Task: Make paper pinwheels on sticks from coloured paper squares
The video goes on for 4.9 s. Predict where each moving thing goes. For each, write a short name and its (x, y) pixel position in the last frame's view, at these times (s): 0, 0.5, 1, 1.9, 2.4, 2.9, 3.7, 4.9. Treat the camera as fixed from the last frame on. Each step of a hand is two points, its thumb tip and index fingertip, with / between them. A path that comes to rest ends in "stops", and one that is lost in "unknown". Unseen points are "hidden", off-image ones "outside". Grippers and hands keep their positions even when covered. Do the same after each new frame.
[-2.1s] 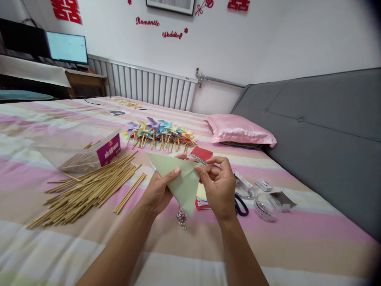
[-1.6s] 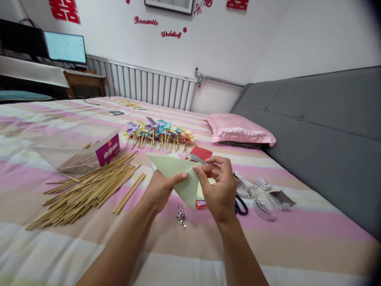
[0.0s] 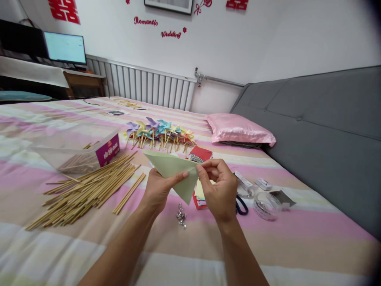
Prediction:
pale green paper square: (177, 171) (180, 172) (186, 172) (183, 165) (177, 160) (171, 159) (175, 160) (175, 159)
left hand: (189, 173)/(184, 163) (190, 174)/(186, 165) (191, 176)/(191, 174) (187, 170)/(187, 172) (178, 162)/(179, 162) (174, 160)/(170, 162) (175, 162)/(176, 163) (177, 162)/(177, 164)
right hand: (199, 167)/(202, 168) (201, 165)/(210, 161) (206, 163)/(217, 159) (189, 174)/(201, 159) (183, 177)/(191, 164) (193, 171)/(201, 162) (176, 174)/(177, 174) (180, 170)/(181, 174)

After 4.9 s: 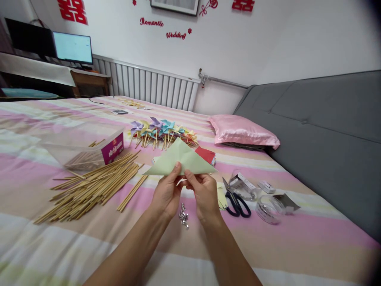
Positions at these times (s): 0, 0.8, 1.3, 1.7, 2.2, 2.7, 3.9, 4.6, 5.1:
pale green paper square: (180, 159) (191, 159) (198, 158) (207, 153) (185, 154) (187, 160) (187, 157) (177, 160) (173, 157)
left hand: (182, 162)/(182, 164) (192, 169)/(191, 174) (169, 159)/(168, 162) (171, 158)/(171, 160) (175, 160)/(173, 165) (174, 162)/(177, 163) (184, 166)/(185, 167) (176, 165)/(175, 169) (174, 163)/(174, 166)
right hand: (185, 170)/(185, 173) (192, 168)/(192, 175) (204, 165)/(205, 173) (210, 162)/(210, 168) (224, 157)/(209, 160) (194, 173)/(190, 171) (202, 164)/(205, 163) (237, 198)/(232, 196) (235, 208)/(237, 195)

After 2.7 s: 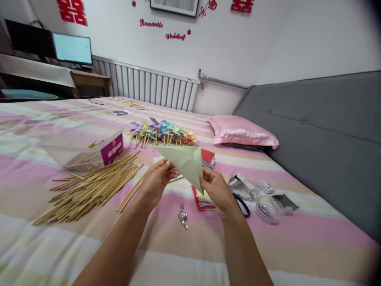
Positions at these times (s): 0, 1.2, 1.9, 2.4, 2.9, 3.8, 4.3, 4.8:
pale green paper square: (186, 160) (186, 157) (176, 160) (173, 157) (172, 155) (188, 157) (190, 155) (137, 133)
scissors with dark blue handles: (238, 201) (238, 201) (230, 196) (230, 196) (238, 179) (218, 172) (222, 173) (183, 181)
left hand: (174, 162)/(176, 163) (183, 167)/(184, 167) (175, 166)/(175, 169) (173, 164)/(173, 166) (169, 163)/(170, 170) (186, 166)/(187, 175) (192, 177)/(188, 182) (147, 154)/(144, 157)
right hand: (193, 173)/(189, 172) (201, 165)/(204, 164) (236, 198)/(232, 196) (234, 208)/(236, 195) (243, 188)/(248, 180) (199, 171)/(206, 171) (202, 169)/(211, 175) (176, 183)/(183, 194)

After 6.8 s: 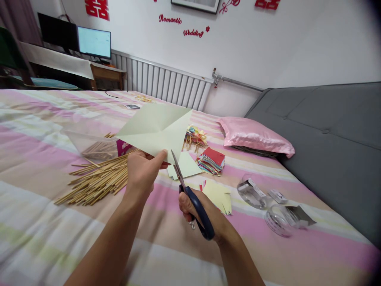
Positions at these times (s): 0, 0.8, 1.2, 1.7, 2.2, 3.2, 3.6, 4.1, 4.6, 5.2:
pale green paper square: (162, 131) (159, 128) (158, 128) (158, 128) (155, 128) (171, 133) (172, 134) (172, 133) (170, 134) (181, 153)
scissors with dark blue handles: (186, 189) (183, 189) (182, 189) (181, 189) (180, 188) (182, 188) (182, 187) (182, 188) (182, 187) (224, 177)
left hand: (169, 151)/(167, 150) (167, 150)/(165, 151) (166, 150)/(165, 151) (165, 151)/(164, 152) (163, 152)/(163, 154) (173, 159)/(173, 161) (175, 160)/(174, 161) (174, 159)/(174, 161) (175, 157)/(173, 157) (196, 164)/(195, 167)
right hand: (179, 194)/(185, 210) (175, 197)/(183, 211) (173, 197)/(182, 212) (171, 198)/(181, 212) (171, 198)/(183, 210) (174, 192)/(178, 206) (173, 192)/(178, 208) (171, 192)/(178, 209) (172, 192)/(181, 208) (200, 176)/(209, 177)

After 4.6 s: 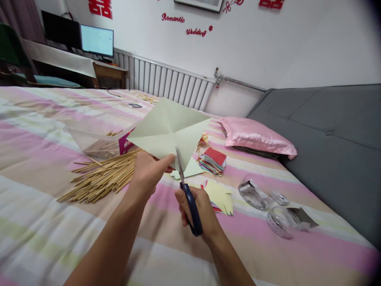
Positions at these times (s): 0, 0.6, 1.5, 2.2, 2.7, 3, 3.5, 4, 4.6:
pale green paper square: (173, 133) (184, 152) (223, 167) (198, 165) (162, 136) (154, 134) (163, 137) stops
scissors with dark blue handles: (184, 186) (226, 177) (258, 173) (258, 170) (214, 181) (199, 189) (193, 190) stops
left hand: (177, 156)/(176, 156) (199, 163)/(198, 166) (206, 180)/(208, 183) (195, 171)/(193, 167) (171, 149)/(163, 146) (167, 149)/(160, 149) (173, 150)/(166, 152) stops
right hand: (174, 191)/(183, 207) (202, 175)/(211, 176) (232, 181)/(235, 171) (239, 172)/(240, 173) (213, 187)/(211, 199) (196, 195)/(196, 208) (189, 198)/(189, 208) (186, 198)/(190, 210) (188, 196)/(193, 210)

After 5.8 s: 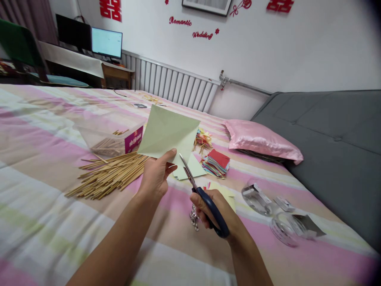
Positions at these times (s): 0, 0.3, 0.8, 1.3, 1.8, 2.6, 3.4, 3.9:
pale green paper square: (169, 135) (169, 136) (166, 137) (168, 138) (173, 139) (177, 142) (170, 140) (210, 166)
scissors with dark blue handles: (198, 191) (197, 190) (196, 191) (194, 190) (194, 189) (196, 188) (204, 184) (239, 179)
left hand: (179, 150)/(171, 151) (179, 150)/(170, 151) (169, 146)/(162, 143) (167, 146)/(159, 138) (172, 147)/(164, 140) (176, 149)/(166, 140) (170, 147)/(161, 140) (207, 167)/(201, 164)
right hand: (188, 194)/(200, 214) (187, 194)/(201, 214) (186, 196)/(201, 215) (183, 204)/(200, 212) (184, 200)/(199, 210) (187, 194)/(197, 211) (198, 190)/(199, 201) (216, 176)/(222, 175)

